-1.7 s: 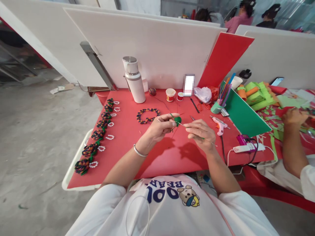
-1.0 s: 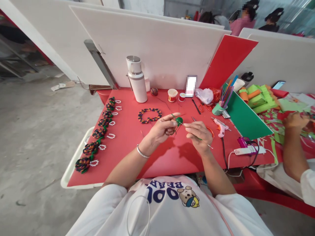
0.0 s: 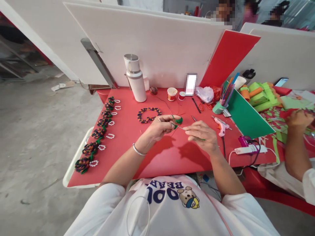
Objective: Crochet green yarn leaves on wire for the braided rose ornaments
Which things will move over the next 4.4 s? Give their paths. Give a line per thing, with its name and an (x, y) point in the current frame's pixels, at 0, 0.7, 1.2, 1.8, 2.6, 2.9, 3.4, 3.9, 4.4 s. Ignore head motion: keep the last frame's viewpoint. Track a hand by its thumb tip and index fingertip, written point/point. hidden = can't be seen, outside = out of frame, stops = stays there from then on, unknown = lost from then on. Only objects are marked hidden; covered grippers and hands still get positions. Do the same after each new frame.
green-handled crochet hook: (196, 137) (198, 136) (200, 137) (201, 138) (202, 138) (199, 135) (195, 136) (191, 132) (196, 130)
left hand: (175, 127)/(180, 119) (179, 127)/(181, 118) (181, 127)/(182, 118) (184, 125)/(182, 118) (182, 124)/(181, 118) (185, 126)/(185, 121) (185, 125)/(182, 116) (181, 121)/(180, 113) (178, 125)/(178, 116)
right hand: (187, 139)/(184, 134) (186, 135)/(187, 134) (187, 133)/(187, 134) (188, 132)/(187, 133) (189, 133)/(188, 134) (186, 130)/(188, 132) (185, 127)/(183, 127) (183, 126)/(181, 123) (185, 129)/(183, 126)

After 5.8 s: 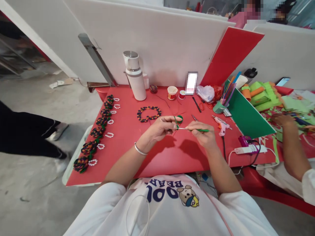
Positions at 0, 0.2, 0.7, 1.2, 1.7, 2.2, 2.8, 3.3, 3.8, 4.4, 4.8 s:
green-handled crochet hook: (198, 130) (195, 132) (194, 131) (200, 124) (201, 124) (201, 125) (201, 127) (200, 128) (195, 136) (188, 138) (195, 134)
left hand: (178, 128)/(181, 120) (182, 126)/(182, 118) (184, 125)/(183, 116) (179, 126)/(180, 121) (178, 125)/(179, 119) (179, 125)/(180, 118) (177, 125)/(179, 118) (178, 125)/(180, 121) (179, 123)/(177, 116) (180, 121)/(178, 113) (177, 126)/(178, 118)
right hand: (189, 131)/(186, 129) (186, 128)/(185, 125) (187, 129)/(184, 125) (193, 125)/(188, 124) (192, 125)/(188, 125) (191, 126)/(187, 126) (191, 127)/(187, 127) (190, 128)/(186, 128) (185, 132)/(180, 129) stops

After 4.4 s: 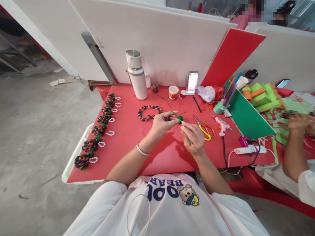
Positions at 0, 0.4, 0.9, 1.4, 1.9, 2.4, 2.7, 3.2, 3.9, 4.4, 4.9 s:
green-handled crochet hook: (189, 137) (196, 133) (203, 127) (197, 131) (191, 136) (200, 134) (202, 133) (203, 130) (196, 132) (196, 136) (198, 136)
left hand: (182, 120)/(179, 113) (179, 125)/(180, 117) (179, 126)/(181, 119) (184, 124)/(184, 115) (184, 123)/(185, 115) (180, 125)/(181, 116) (178, 127)/(182, 119) (179, 128)/(184, 121) (186, 125)/(184, 116) (181, 125)/(182, 117) (178, 125)/(181, 117)
right hand: (183, 132)/(180, 128) (185, 131)/(181, 129) (193, 126)/(189, 126) (189, 127)/(186, 124) (184, 130)/(184, 126) (187, 132)/(185, 129) (190, 133)/(187, 130) (195, 130)/(192, 128) (188, 129)/(185, 126) (186, 133)/(183, 129) (187, 134)/(184, 130)

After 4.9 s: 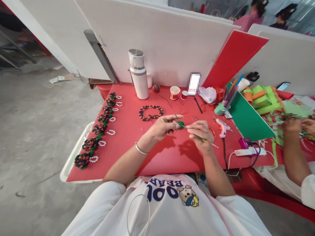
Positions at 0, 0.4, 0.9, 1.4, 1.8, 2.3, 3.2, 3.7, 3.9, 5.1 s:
green-handled crochet hook: (200, 137) (202, 138) (197, 137) (196, 136) (201, 137) (204, 135) (199, 136) (198, 137) (201, 129) (198, 130)
green yarn leaf piece on wire: (181, 125) (181, 125) (184, 124) (183, 125) (181, 125) (182, 126) (185, 126) (188, 127) (183, 127) (181, 126)
left hand: (181, 126)/(183, 117) (180, 128)/(184, 118) (188, 127)/(187, 114) (185, 127)/(183, 111) (182, 126)/(182, 111) (179, 130)/(187, 117) (186, 129)/(187, 115) (189, 128)/(188, 115) (184, 129)/(184, 116) (180, 124)/(180, 113)
right hand: (189, 135)/(186, 131) (190, 136)/(188, 133) (189, 132)/(187, 128) (187, 133)/(184, 129) (190, 136)/(187, 131) (194, 134)/(191, 132) (191, 132)/(188, 129) (191, 132)/(189, 127) (194, 129)/(189, 127) (189, 129)/(185, 128)

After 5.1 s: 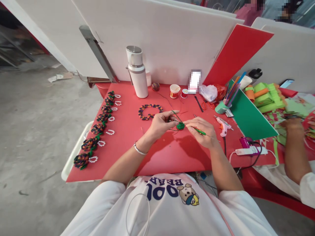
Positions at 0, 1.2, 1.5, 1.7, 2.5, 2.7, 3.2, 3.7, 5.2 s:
green-handled crochet hook: (199, 130) (202, 134) (199, 135) (192, 138) (189, 138) (194, 138) (205, 135) (201, 131) (200, 136)
left hand: (180, 123)/(180, 112) (181, 123)/(180, 112) (181, 123)/(180, 112) (181, 122)/(179, 112) (184, 121)/(180, 109) (183, 123)/(185, 112) (180, 125)/(182, 114) (185, 126)/(186, 114) (184, 126)/(184, 111)
right hand: (189, 129)/(185, 128) (192, 130)/(187, 129) (189, 131)/(185, 129) (185, 133)/(181, 130) (183, 132)/(181, 128) (186, 133)/(184, 129) (194, 134)/(190, 132) (193, 129)/(188, 128) (191, 135)/(187, 131)

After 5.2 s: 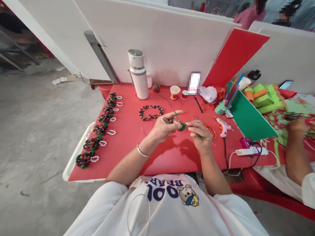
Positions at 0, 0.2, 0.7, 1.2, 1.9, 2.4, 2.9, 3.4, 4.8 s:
green-handled crochet hook: (199, 135) (202, 135) (207, 133) (191, 138) (201, 134) (202, 132) (195, 140) (204, 130) (204, 131)
left hand: (184, 126)/(183, 112) (183, 126)/(183, 113) (182, 130)/(186, 119) (184, 125)/(183, 111) (178, 129)/(182, 118) (181, 132)/(187, 122) (189, 130)/(188, 116) (183, 130)/(184, 120) (180, 127)/(181, 116)
right hand: (190, 134)/(187, 131) (191, 135)/(189, 131) (198, 135)/(194, 133) (184, 131)/(182, 127) (191, 136)/(188, 132) (200, 134)/(193, 133) (189, 134)/(187, 130) (198, 130)/(192, 130) (194, 130)/(189, 132)

